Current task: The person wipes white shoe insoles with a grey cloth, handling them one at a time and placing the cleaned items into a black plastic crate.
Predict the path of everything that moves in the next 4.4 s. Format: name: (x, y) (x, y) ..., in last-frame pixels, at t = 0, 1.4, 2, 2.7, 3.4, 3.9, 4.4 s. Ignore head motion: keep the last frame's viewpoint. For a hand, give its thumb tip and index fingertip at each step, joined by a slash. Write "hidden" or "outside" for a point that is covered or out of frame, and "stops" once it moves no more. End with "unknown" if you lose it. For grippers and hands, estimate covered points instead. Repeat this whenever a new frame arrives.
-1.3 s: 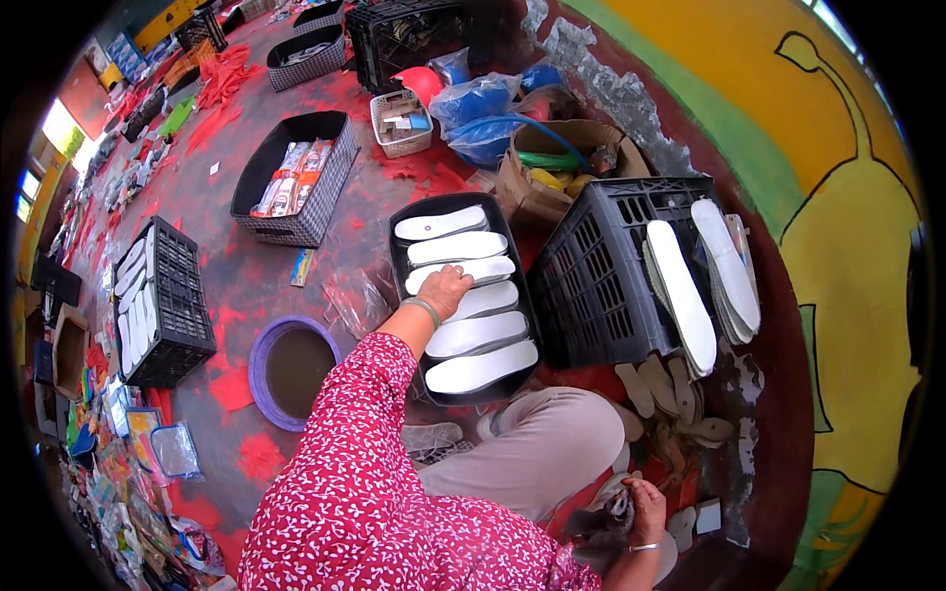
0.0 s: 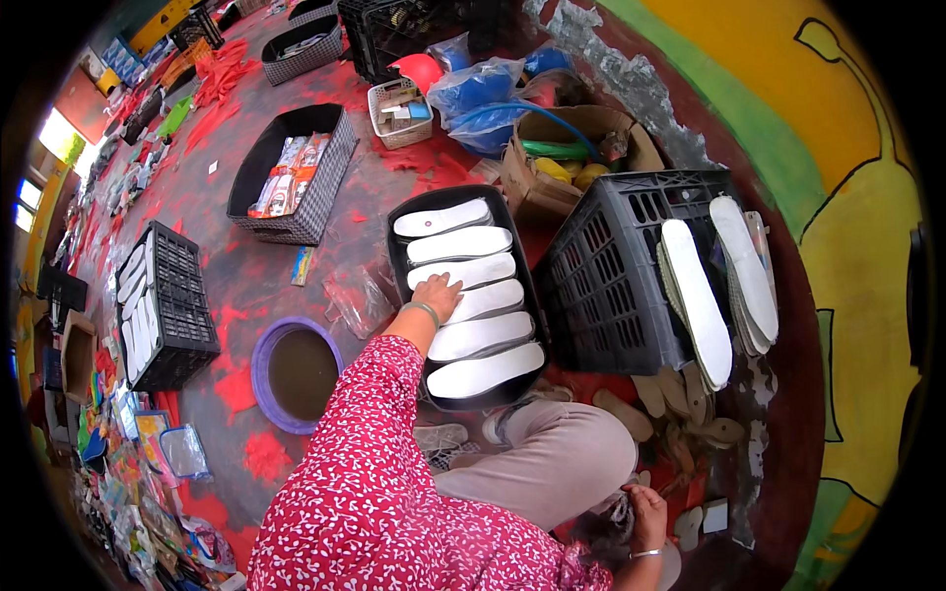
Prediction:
grey cloth: (612, 513) (621, 534) stops
white insole: (696, 300) (678, 275) (671, 266) (686, 267) (679, 279) (677, 280) (674, 273)
left hand: (459, 294)/(458, 280) (695, 360)/(707, 308) (696, 335)/(698, 296) (712, 286)/(690, 284) (735, 365)/(704, 326) (757, 334)/(704, 316) (704, 352)/(711, 314)

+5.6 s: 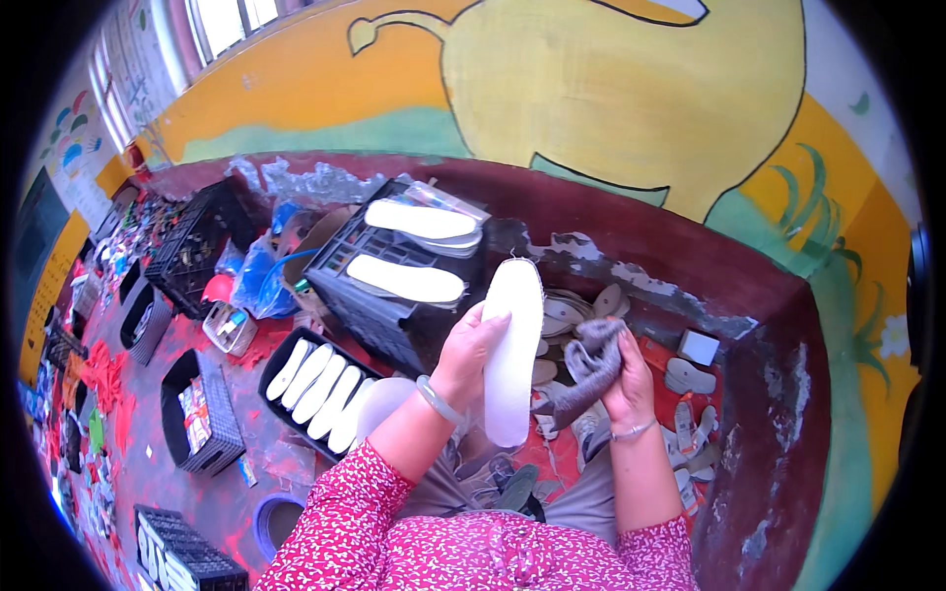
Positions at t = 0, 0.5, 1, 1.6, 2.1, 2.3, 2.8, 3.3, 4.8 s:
grey cloth: (588, 366) (549, 348) (604, 310) (565, 323) (586, 318) (555, 342) (549, 335) (533, 345) (538, 379)
white insole: (511, 352) (522, 348) (524, 378) (525, 385) (506, 346) (519, 353) (512, 358) (510, 361) (467, 314)
left hand: (507, 314)/(516, 301) (526, 332)/(531, 316) (535, 358)/(540, 346) (541, 372)/(544, 366) (511, 321)/(519, 318) (523, 326)/(530, 323) (525, 328)/(531, 332) (515, 315)/(522, 326) (418, 267)/(427, 263)
right hand: (622, 332)/(607, 319) (552, 320)/(549, 301) (633, 285)/(619, 279) (571, 304)/(575, 323) (624, 293)/(601, 292) (570, 302)/(553, 296) (553, 316)/(544, 300) (527, 323)/(527, 307) (533, 359)/(532, 351)

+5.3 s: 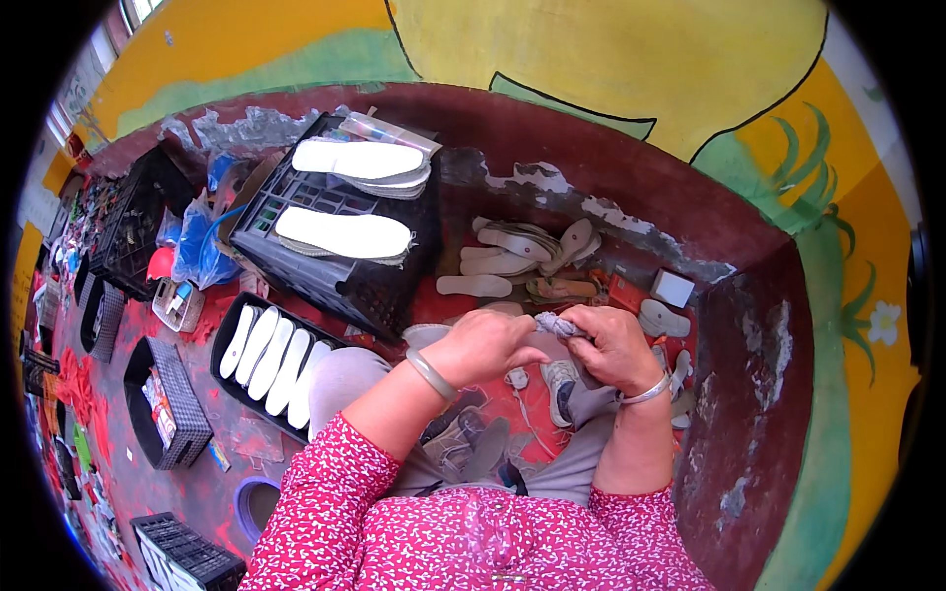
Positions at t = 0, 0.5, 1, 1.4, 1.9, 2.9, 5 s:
grey cloth: (562, 328) (642, 296) (519, 301) (503, 294) (502, 308) (526, 330) (514, 362)
white insole: (488, 341) (498, 321) (490, 330) (482, 327) (481, 307) (401, 264) (425, 235)
left hand: (540, 352)/(526, 333) (513, 305)/(518, 309) (506, 292)/(520, 287) (492, 279)/(505, 274) (487, 270)/(498, 265) (354, 220)/(366, 214) (450, 248)/(471, 241)
right hand: (574, 337)/(567, 324) (661, 262)/(648, 248) (526, 278)/(523, 266) (518, 280)/(511, 271) (513, 277)/(504, 269) (536, 298)/(522, 299) (504, 304)/(489, 315)

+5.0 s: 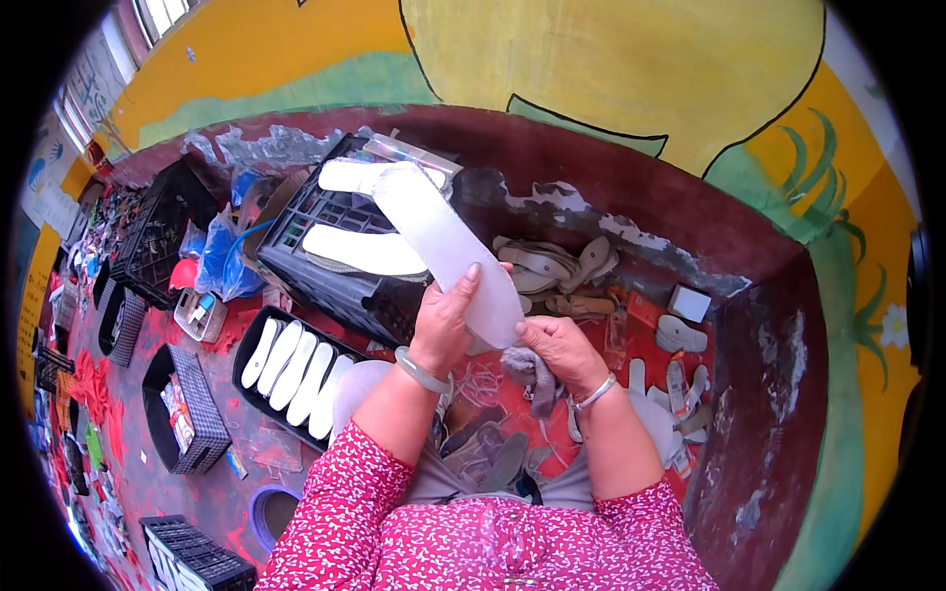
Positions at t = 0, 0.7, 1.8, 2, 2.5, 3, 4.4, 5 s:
grey cloth: (532, 375) (528, 380) (543, 384) (539, 390) (549, 374) (563, 360) (543, 411) (562, 398)
white insole: (448, 254) (461, 260) (456, 294) (457, 304) (499, 342) (531, 309) (275, 406) (254, 419)
left hand: (471, 267)/(491, 260) (479, 277)/(491, 253) (461, 261)/(478, 243) (463, 264)/(482, 252) (531, 314)/(542, 307) (523, 316)/(525, 309) (387, 372)/(336, 318) (284, 434)/(260, 422)
right hand: (523, 320)/(508, 331) (517, 328)/(504, 343) (520, 347)/(520, 357) (517, 358)/(518, 365) (539, 335)/(535, 339) (562, 310)/(562, 324) (571, 341)/(553, 333) (577, 331)/(561, 339)

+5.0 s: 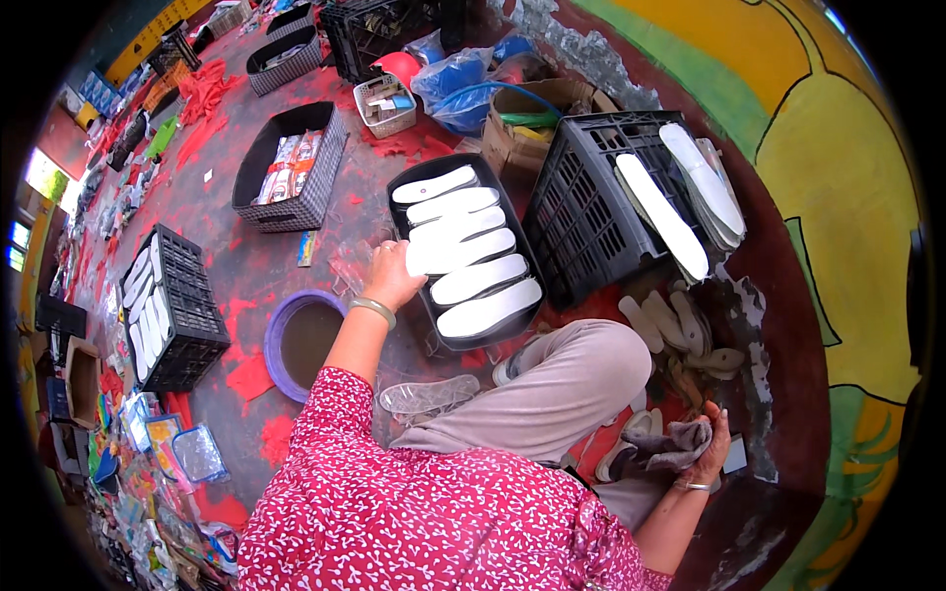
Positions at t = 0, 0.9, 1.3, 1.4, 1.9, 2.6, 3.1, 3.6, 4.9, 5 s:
grey cloth: (673, 445) (654, 436) (651, 435) (650, 437) (649, 434) (651, 429) (668, 433) (676, 427) (681, 440) (679, 449)
white insole with purple sticker: (662, 216) (662, 216) (662, 216) (662, 216) (662, 216) (662, 216) (662, 216) (661, 213) (693, 245) (697, 295)
left hand: (420, 274)/(406, 243) (462, 275)/(458, 244) (460, 272)/(456, 244) (462, 271)/(458, 246) (469, 265)/(465, 246) (475, 277)/(466, 272) (521, 266)/(515, 272) (675, 265)/(684, 230) (677, 188)/(689, 184) (694, 243)/(704, 244)
right hand: (725, 410)/(709, 405) (701, 393)/(684, 395) (694, 392)/(679, 395) (693, 393)/(679, 395) (691, 393)/(676, 395) (693, 388)/(677, 391) (706, 406)/(696, 397) (715, 411)/(710, 401) (715, 417)/(710, 413) (714, 420)/(710, 399)

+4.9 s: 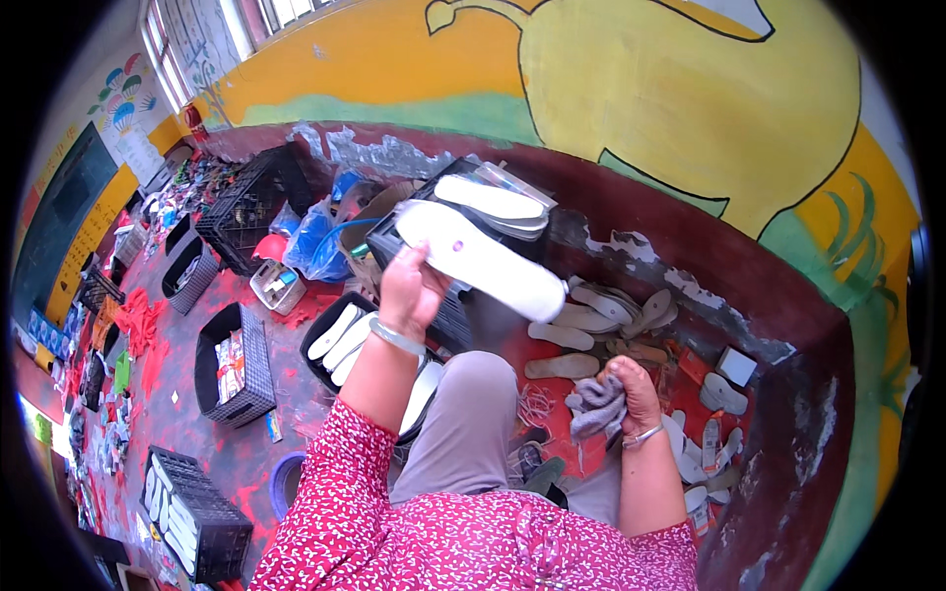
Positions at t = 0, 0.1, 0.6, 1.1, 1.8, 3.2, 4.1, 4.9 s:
grey cloth: (596, 406) (597, 414) (603, 416) (607, 413) hidden (632, 413) stops
white insole with purple sticker: (480, 262) (507, 294) (595, 310) (600, 308) (564, 309) (597, 381) (587, 359) (595, 376)
insole with grey-green underside: hidden (440, 257) (440, 257) (467, 264) (569, 313) (630, 379) (579, 359) (604, 367)
left hand: (423, 239)/(436, 227) (461, 264)/(477, 256) (493, 278)/(505, 285) (496, 275)/(499, 274) (566, 366)/(567, 375) (552, 369)/(585, 394) (534, 364)/(540, 350) (528, 384)/(554, 352)
right hand: (614, 366)/(608, 367) (609, 370)/(599, 356) (615, 369)/(605, 357) (620, 365)/(612, 352) (572, 384)/(572, 364) (666, 359)/(655, 353) (660, 368)/(661, 362) (650, 368)/(649, 357)

